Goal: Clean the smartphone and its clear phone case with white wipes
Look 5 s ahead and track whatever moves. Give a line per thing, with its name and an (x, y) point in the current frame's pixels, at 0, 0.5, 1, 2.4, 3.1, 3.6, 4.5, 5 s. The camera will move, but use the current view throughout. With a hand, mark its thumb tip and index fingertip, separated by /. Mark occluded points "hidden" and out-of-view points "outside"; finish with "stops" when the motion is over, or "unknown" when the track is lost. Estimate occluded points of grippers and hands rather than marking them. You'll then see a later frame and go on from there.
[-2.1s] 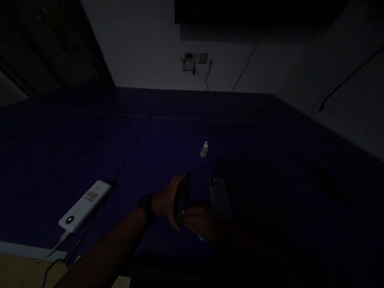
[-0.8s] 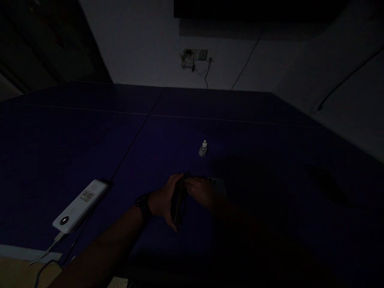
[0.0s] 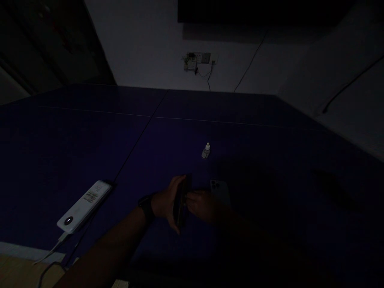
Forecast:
white wipe: hidden hidden (186, 208) (187, 208) (196, 207) (187, 218) hidden hidden
left hand: (176, 244)/(186, 177) (176, 244)/(186, 178) (177, 243)/(186, 177) (176, 228)/(185, 177) (183, 233)/(191, 192) (182, 233)/(193, 195) stops
right hand: (186, 205)/(185, 208) (185, 207)/(185, 211) (185, 217)/(184, 219) (184, 215)/(184, 216) (198, 213)/(190, 210) (185, 222)/(183, 223) (184, 218)/(183, 220) (186, 219)/(187, 221)

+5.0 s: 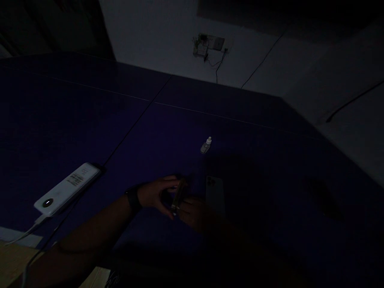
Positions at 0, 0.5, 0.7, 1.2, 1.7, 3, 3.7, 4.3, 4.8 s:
clear phone case: (179, 194) (179, 196) (179, 195) (179, 198) (181, 195) (179, 195) (177, 186) (173, 192) (173, 198)
white wipe: hidden hidden hidden hidden hidden hidden (183, 212) (179, 221) (176, 210)
left hand: (173, 227)/(189, 188) (173, 228)/(188, 191) (172, 228)/(187, 192) (172, 228)/(188, 191) (171, 229)/(187, 194) (172, 227)/(187, 188) (175, 211)/(181, 169) (162, 236)/(182, 176) (163, 237)/(185, 183)
right hand: (177, 212)/(177, 214) (176, 215)/(175, 215) (175, 212)/(172, 211) (174, 213)/(171, 214) (177, 206)/(173, 206) (179, 201)/(176, 201) (176, 214)/(173, 210) (171, 221)/(166, 221) (174, 214)/(173, 216)

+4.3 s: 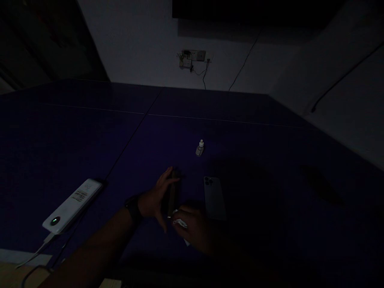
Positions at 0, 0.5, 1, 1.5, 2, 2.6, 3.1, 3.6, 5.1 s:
white wipe: (181, 224) (178, 215) (178, 204) (178, 200) (175, 211) hidden hidden hidden hidden
right hand: (174, 225)/(169, 225) (176, 219)/(175, 221) (175, 211)/(174, 214) (176, 209)/(176, 213) (174, 213)/(176, 217) (181, 186)/(178, 188) (180, 191)/(178, 193) (181, 192)/(177, 193) (176, 211)/(174, 213)

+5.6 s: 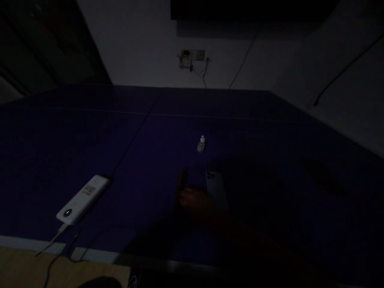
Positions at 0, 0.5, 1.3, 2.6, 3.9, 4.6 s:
clear phone case: (179, 190) (178, 191) (174, 194) stops
white wipe: hidden hidden (183, 177) hidden (185, 186) (181, 196)
right hand: (181, 204)/(178, 206) (180, 204)/(179, 207) (182, 185)/(180, 188) (181, 191)/(180, 194) (181, 190)/(178, 191) (178, 196)/(172, 197)

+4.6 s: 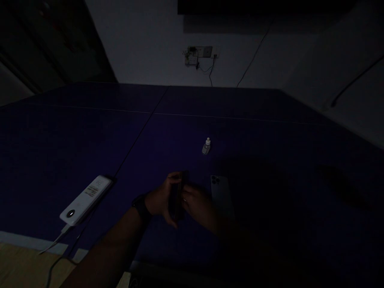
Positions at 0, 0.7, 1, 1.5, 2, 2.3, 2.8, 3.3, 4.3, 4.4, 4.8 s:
clear phone case: (176, 200) (177, 196) stops
white wipe: (185, 202) (189, 211) (189, 215) (197, 202) (184, 214) (192, 217) (194, 219) (194, 221) (195, 224) (194, 214) (194, 222)
left hand: (173, 240)/(182, 181) (173, 233)/(179, 177) (170, 207)/(183, 177) (184, 222)/(186, 182) (185, 224)/(184, 189) stops
right hand: (182, 201)/(176, 202) (181, 217)/(177, 220) (184, 222)/(182, 221) (194, 207)/(189, 201) (180, 210)/(171, 206) (185, 204)/(180, 204) (183, 204)/(173, 199) (182, 206)/(174, 204) (184, 202)/(175, 201) (184, 200)/(175, 198) (182, 209)/(177, 212)

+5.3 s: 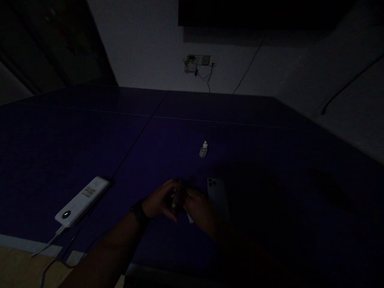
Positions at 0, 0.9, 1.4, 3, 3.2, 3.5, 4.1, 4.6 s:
clear phone case: (177, 195) (177, 194) (177, 194) (176, 190) (177, 189) (172, 185) (186, 218) (186, 211)
white wipe: (190, 218) (191, 210) (192, 216) (180, 204) (184, 197) (195, 196) (219, 197) (229, 198)
left hand: (178, 227)/(182, 190) (180, 225)/(183, 190) (179, 225)/(182, 190) (167, 183)/(190, 191) (167, 183)/(190, 193) (168, 182)/(183, 183) (177, 226)/(192, 201) (183, 223)/(188, 179)
right hand: (183, 203)/(174, 199) (184, 198)/(180, 201) (183, 201)/(176, 201) (182, 207)/(179, 209) (183, 208)/(179, 208) (197, 200)/(188, 199) (219, 190)/(212, 189) (226, 190)/(223, 192)

